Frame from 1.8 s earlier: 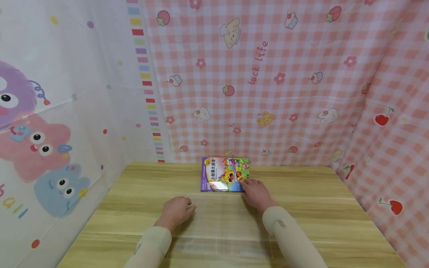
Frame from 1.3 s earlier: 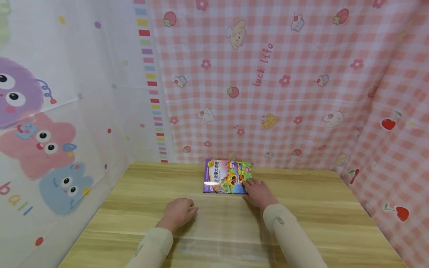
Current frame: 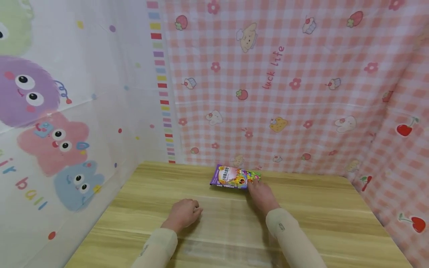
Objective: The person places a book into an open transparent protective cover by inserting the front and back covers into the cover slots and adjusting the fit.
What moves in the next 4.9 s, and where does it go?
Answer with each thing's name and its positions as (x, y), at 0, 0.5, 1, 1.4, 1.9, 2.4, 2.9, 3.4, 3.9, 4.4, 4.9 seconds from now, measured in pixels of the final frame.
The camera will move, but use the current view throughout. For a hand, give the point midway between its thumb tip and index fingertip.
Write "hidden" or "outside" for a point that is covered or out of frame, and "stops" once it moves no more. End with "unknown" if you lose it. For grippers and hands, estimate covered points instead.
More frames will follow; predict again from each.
colorful children's book: (235, 177) (231, 171) (248, 177) (259, 200) (256, 224) (255, 226) (255, 227) (252, 227) stops
left hand: (201, 206) (203, 206) (205, 207) (205, 207) (206, 207) (221, 219) (218, 216) (216, 217) (215, 216) unknown
right hand: (250, 185) (245, 177) (246, 187) (241, 206) (234, 235) (233, 242) (234, 242) (229, 246) (240, 226) (263, 208) (263, 207)

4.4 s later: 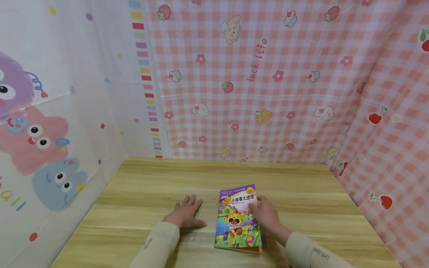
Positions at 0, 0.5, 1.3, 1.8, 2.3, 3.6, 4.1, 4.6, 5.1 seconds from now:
right hand: (250, 197) (250, 197) (245, 184) (232, 181) (226, 181) (210, 197) (211, 199) (208, 203) (207, 204)

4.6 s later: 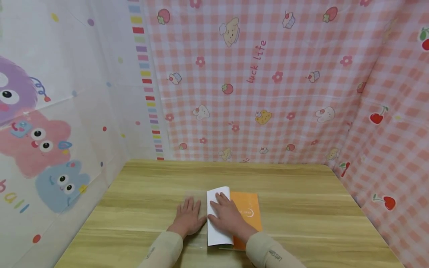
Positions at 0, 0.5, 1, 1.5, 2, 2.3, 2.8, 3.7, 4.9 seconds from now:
right hand: (209, 205) (208, 206) (208, 206) (207, 208) (206, 209) (207, 206) (209, 207) (209, 207) (215, 212)

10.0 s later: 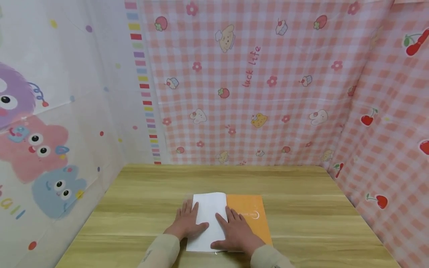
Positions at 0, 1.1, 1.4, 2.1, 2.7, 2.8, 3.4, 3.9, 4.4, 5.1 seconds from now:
right hand: (212, 224) (211, 222) (216, 217) (217, 229) (240, 212) (245, 210) (254, 200) (243, 192) (237, 191) (247, 196)

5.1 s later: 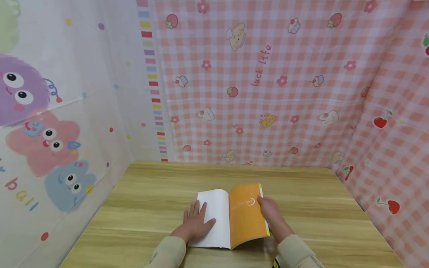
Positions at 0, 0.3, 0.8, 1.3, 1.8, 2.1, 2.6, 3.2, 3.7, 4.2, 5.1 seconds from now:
colorful children's book: (230, 217) (231, 217) (230, 220) (230, 221) (229, 221) (228, 221) (226, 221) (226, 220) (227, 221) (226, 219) (214, 218)
right hand: (254, 196) (258, 200) (258, 207) (233, 213) (218, 225) (218, 227) (213, 229) (232, 209) (259, 202) (250, 197) (220, 191)

